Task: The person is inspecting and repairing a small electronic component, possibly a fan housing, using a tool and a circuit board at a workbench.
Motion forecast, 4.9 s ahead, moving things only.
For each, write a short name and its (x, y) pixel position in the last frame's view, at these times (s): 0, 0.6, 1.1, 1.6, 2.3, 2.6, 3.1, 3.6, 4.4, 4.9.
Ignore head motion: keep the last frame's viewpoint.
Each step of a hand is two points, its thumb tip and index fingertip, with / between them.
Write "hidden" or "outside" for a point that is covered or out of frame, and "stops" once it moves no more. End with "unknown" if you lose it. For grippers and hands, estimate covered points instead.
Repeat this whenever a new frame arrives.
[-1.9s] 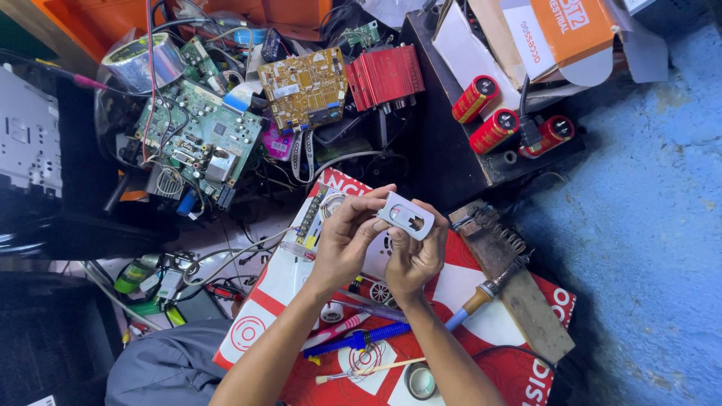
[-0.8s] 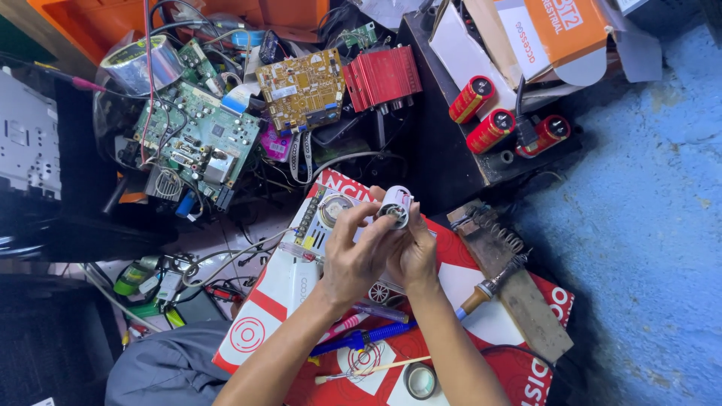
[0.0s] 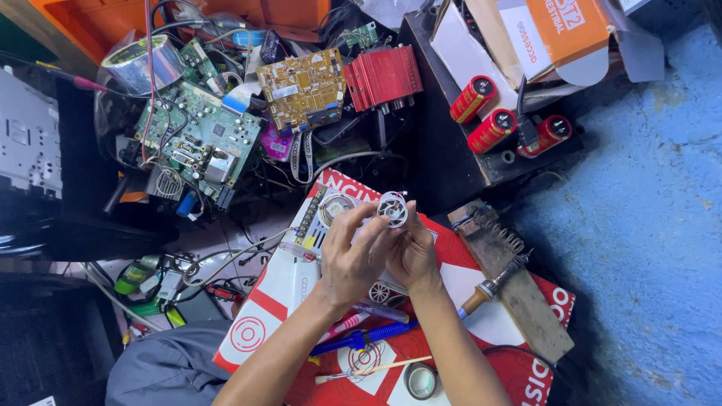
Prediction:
white notched fan motor insert: (391, 212) (384, 207) (381, 209) (387, 204) (396, 206) (397, 205) (396, 206) (389, 213) (378, 223) (383, 219)
left hand: (394, 225)/(386, 216) (386, 222)/(379, 204) (390, 223)/(372, 192) (380, 218)/(367, 189) (377, 210)/(383, 205) (382, 213)/(387, 203) (379, 210)/(384, 201) (369, 210)/(380, 207) (372, 212)/(392, 210) (373, 209)/(391, 209)
right hand: (412, 201)/(385, 202) (409, 202)/(388, 197) (404, 208)/(392, 199) (395, 207)/(393, 204) (388, 216)/(411, 211) (389, 217)/(413, 210) (387, 220)/(401, 216) (375, 235)/(423, 223) (381, 236)/(399, 223) (382, 234)/(402, 219)

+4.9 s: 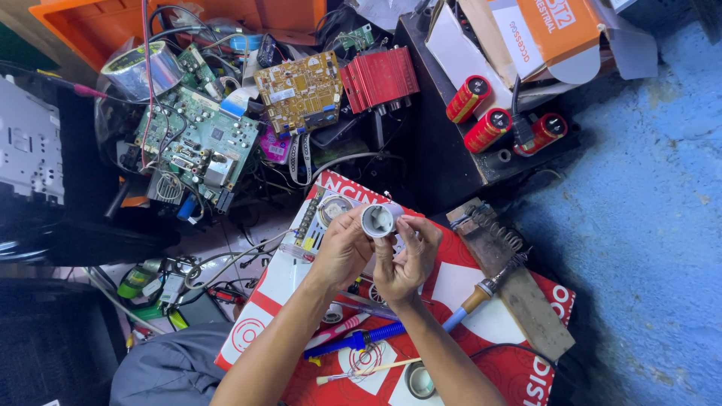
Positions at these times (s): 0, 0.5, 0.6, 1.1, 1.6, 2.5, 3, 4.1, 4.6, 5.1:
white cylindrical housing sleeve with oval cutout: (381, 219) (378, 223) (378, 223) (382, 227) (402, 220) (401, 220) (399, 218) (404, 218) (404, 214) (396, 211)
white notched fan motor insert: (379, 220) (365, 225) (366, 225) (379, 230) hidden hidden (394, 214) (401, 215) (397, 210) (398, 219)
left hand: (370, 211)/(387, 210) (374, 218)/(389, 215) (374, 218)/(389, 215) (371, 211)/(389, 206) (377, 213)/(384, 213) (381, 213)/(385, 219) (380, 217)/(383, 218) (387, 225)/(387, 218) (390, 228)/(378, 208) (396, 233)/(399, 231)
right hand: (378, 235)/(398, 220) (374, 240)/(384, 232) (374, 241)/(384, 233) (376, 238)/(397, 230) (390, 236)/(429, 217) (387, 237)/(434, 217) (388, 230)/(403, 221) (397, 232)/(420, 219) (408, 219)/(403, 204) (415, 201)/(385, 195)

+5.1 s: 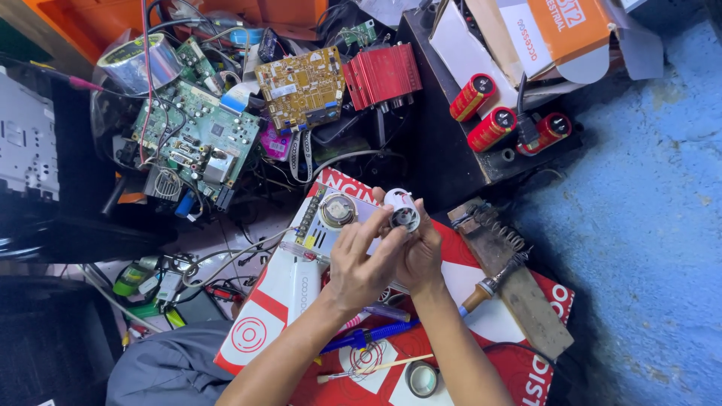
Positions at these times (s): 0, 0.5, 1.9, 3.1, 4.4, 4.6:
white cylindrical housing sleeve with oval cutout: (400, 209) (397, 215) (403, 224) (396, 214) stops
white notched fan motor insert: (403, 217) (399, 220) (400, 235) (386, 219) (389, 219) (393, 222)
left hand: (401, 230)/(404, 229) (398, 231)/(401, 225) (412, 247)/(379, 230) (402, 235)/(361, 206) (397, 229)/(393, 222) (400, 230)/(397, 226)
right hand: (418, 199)/(388, 192) (418, 200)/(386, 209) (422, 225)/(401, 206) (410, 210)/(394, 201) (414, 209)/(388, 205) (413, 207)/(384, 208)

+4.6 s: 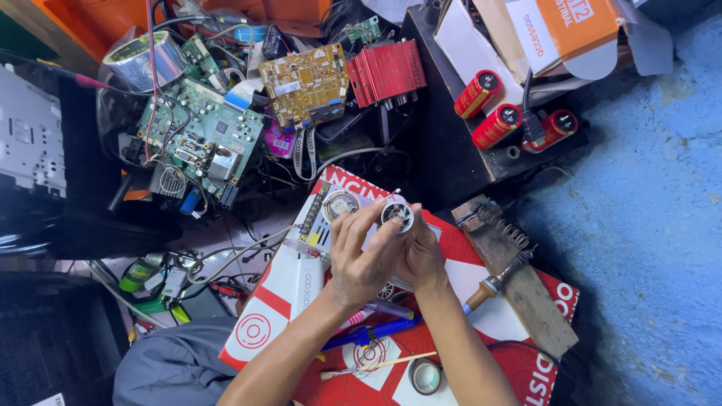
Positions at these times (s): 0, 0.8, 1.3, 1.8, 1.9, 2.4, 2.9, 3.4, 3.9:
white cylindrical housing sleeve with oval cutout: (396, 213) (398, 215) (400, 216) (401, 217) (398, 217) (390, 204) (385, 202) (390, 204) (392, 204)
white notched fan motor insert: (396, 218) (398, 219) (400, 221) (401, 225) (399, 225) (382, 200) (377, 202) (382, 205) (385, 205)
left hand: (402, 226)/(400, 221) (403, 228)/(403, 221) (403, 230)/(404, 224) (400, 233)/(404, 229) (401, 233)/(402, 229) (376, 218)/(363, 201) (368, 215)/(359, 193) (376, 215)/(364, 200) (375, 213)/(375, 203)
right hand: (416, 203)/(387, 204) (418, 206)/(386, 200) (417, 205)/(385, 199) (419, 211)/(390, 203) (417, 212)/(389, 204) (384, 214)/(387, 210) (377, 216)/(384, 206) (385, 218)/(391, 207) (384, 218)/(393, 207)

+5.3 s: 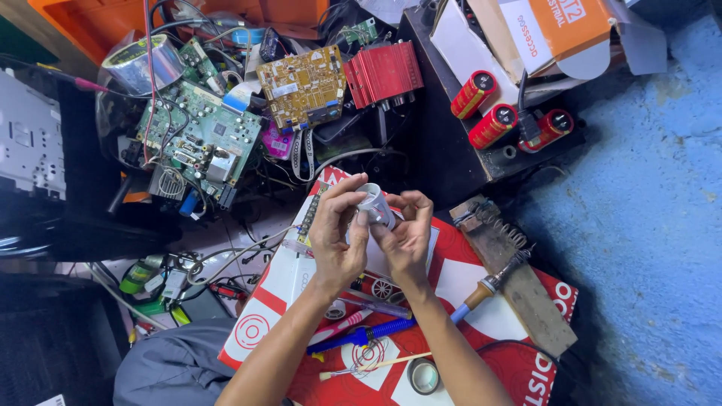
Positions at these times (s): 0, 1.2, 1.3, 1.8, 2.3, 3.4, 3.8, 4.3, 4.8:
white cylindrical housing sleeve with oval cutout: (377, 206) (393, 206) (394, 206) (401, 207) (397, 206) (394, 203) (385, 205) (384, 219) (380, 219)
white notched fan motor insert: (369, 197) hidden hidden (406, 206) (400, 204) (399, 201) (385, 201) hidden hidden
left hand: (361, 211)/(365, 194) (375, 212)/(382, 209) (378, 212)/(384, 210) (381, 212)/(386, 207) (382, 209)/(385, 207) (381, 208)/(384, 203) (381, 209)/(384, 185) (375, 209)/(376, 202) (375, 210)/(371, 207)
right hand: (375, 227)/(405, 196) (373, 220)/(404, 198) (374, 220)/(404, 201) (383, 217)/(414, 200) (380, 216)/(414, 185) (379, 219)/(418, 185) (379, 229)/(407, 186) (410, 228)/(390, 180) (392, 230)/(385, 183)

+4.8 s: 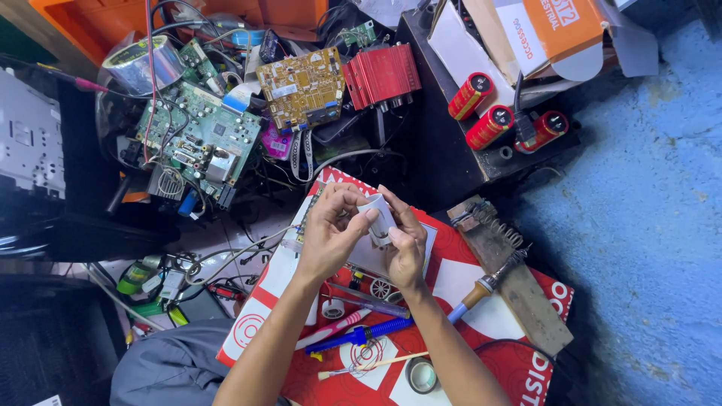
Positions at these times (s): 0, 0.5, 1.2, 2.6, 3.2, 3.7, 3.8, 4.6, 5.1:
white cylindrical housing sleeve with oval cutout: (379, 219) (387, 215) (391, 222) (402, 199) (399, 201) (398, 204) (399, 205) (402, 206) (399, 211)
white notched fan motor insert: hidden hidden (379, 213) (386, 199) (384, 201) (379, 202) (378, 201) (363, 197) (356, 199)
left hand: (373, 210)/(370, 208) (382, 216)/(374, 211) (372, 212)/(369, 226) (390, 218)/(375, 195) (385, 214)/(376, 183) (377, 210)/(372, 179) (378, 210)/(373, 180) (350, 193)/(353, 169) (334, 187)/(352, 168)
right hand: (391, 230)/(384, 183) (384, 225)/(379, 198) (387, 225)/(378, 205) (423, 199)/(408, 200) (416, 202)/(397, 203) (381, 210)/(383, 194) (385, 212)/(388, 202) (386, 212)/(394, 210) (410, 217)/(416, 204)

